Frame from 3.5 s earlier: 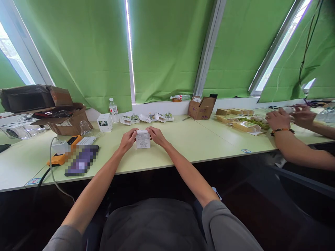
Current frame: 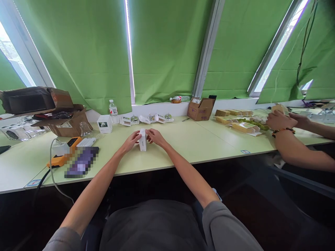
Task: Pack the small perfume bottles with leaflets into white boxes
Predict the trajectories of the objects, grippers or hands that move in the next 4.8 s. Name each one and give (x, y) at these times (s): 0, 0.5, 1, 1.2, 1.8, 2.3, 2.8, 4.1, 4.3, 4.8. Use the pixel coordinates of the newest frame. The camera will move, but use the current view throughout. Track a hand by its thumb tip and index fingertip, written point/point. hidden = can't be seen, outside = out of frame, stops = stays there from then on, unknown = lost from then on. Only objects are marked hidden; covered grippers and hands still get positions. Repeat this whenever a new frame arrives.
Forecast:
white box with red picture: (143, 140) (143, 140) (142, 140) (141, 139) (142, 138) (142, 138) (142, 137) (119, 133) (113, 132) (105, 128)
left hand: (141, 135)/(143, 133) (144, 142)/(141, 135) (146, 146)/(143, 137) (145, 144)/(142, 139) (142, 142)/(142, 138) (142, 142)/(139, 139) (139, 156)/(135, 148) (135, 171)/(131, 158) stops
right hand: (146, 131)/(146, 135) (146, 131)/(145, 137) (147, 130)/(146, 140) (147, 129)/(146, 140) (148, 129)/(146, 139) (144, 137)/(144, 129) (144, 140)/(145, 129) (122, 133)/(124, 127) (116, 132)/(118, 125) (109, 128)/(111, 123)

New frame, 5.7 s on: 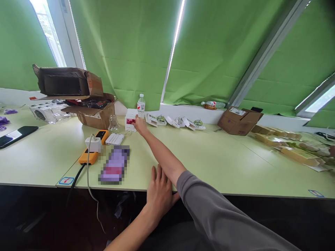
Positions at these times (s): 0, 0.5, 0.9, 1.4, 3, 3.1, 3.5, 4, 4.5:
white box with green picture: (191, 124) (191, 124) (191, 124) (191, 124) (196, 131) (195, 132) (190, 136) (184, 140) (177, 146)
small round glass perfume bottle: (198, 123) (198, 123) (198, 123) (198, 123) (206, 130) (205, 131) (202, 135) (198, 140) (193, 145)
white paper leaflet: (199, 128) (199, 128) (199, 128) (201, 128) (206, 135) (205, 136) (202, 140) (195, 146) (188, 151)
left hand: (179, 190)/(172, 170) (180, 190)/(172, 172) (175, 190)/(172, 170) (168, 186)/(175, 168) (169, 188)/(174, 173) stops
right hand: (134, 123)/(137, 115) (132, 124)/(138, 115) (157, 128)/(157, 128) (200, 132)/(199, 127) (205, 141)/(205, 141) unknown

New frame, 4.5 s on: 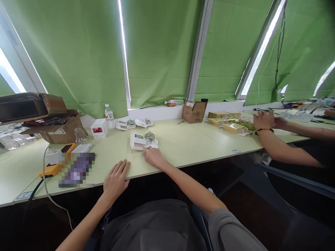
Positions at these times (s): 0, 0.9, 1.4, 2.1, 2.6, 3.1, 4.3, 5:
white box with green picture: (138, 142) (130, 148) (130, 148) (128, 151) stops
small round glass perfume bottle: (150, 137) (143, 143) (144, 144) (143, 145) (142, 143) (143, 138) stops
white paper leaflet: (152, 144) (146, 150) (146, 151) (147, 152) (144, 153) stops
left hand: (126, 176)/(130, 164) (131, 176)/(132, 165) (133, 177)/(134, 167) (154, 174)/(152, 159) (151, 174)/(153, 162) (151, 174)/(152, 161) (153, 173)/(151, 161) (156, 171)/(152, 160)
right hand: (145, 154)/(148, 155) (140, 161)/(141, 159) (140, 163)/(142, 163) (149, 148)/(148, 151) (144, 145)/(144, 141) (146, 139)/(146, 136) (142, 148)/(142, 147) (151, 141)/(151, 141)

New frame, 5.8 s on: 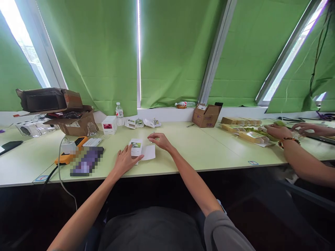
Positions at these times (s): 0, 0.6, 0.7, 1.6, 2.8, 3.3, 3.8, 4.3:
white box with green picture: (136, 148) (137, 140) (139, 140) (144, 138) stops
left hand: (141, 156)/(133, 146) (139, 150)/(132, 140) (141, 151)/(134, 140) (144, 134)/(145, 136) (138, 136)/(143, 138) (139, 137)/(142, 137) (140, 138)/(142, 137) (140, 139)/(139, 135)
right hand: (150, 140)/(149, 140) (146, 146)/(150, 150) (146, 146)/(148, 150) (150, 139)/(150, 142) (151, 140)/(151, 144) (150, 139)/(150, 143) stops

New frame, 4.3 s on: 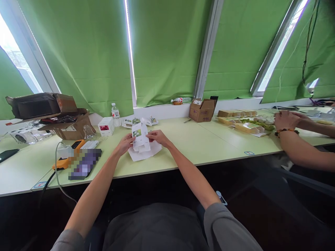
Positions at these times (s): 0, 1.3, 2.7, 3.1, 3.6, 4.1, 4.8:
left hand: (137, 138)/(136, 135) (137, 135)/(141, 137) (137, 134)/(141, 135) (137, 134)/(139, 134) (133, 132)/(134, 132) stops
right hand: (147, 136)/(147, 139) (143, 141)/(144, 145) (144, 138)/(147, 141) (145, 137)/(147, 141) (143, 144)/(145, 147) stops

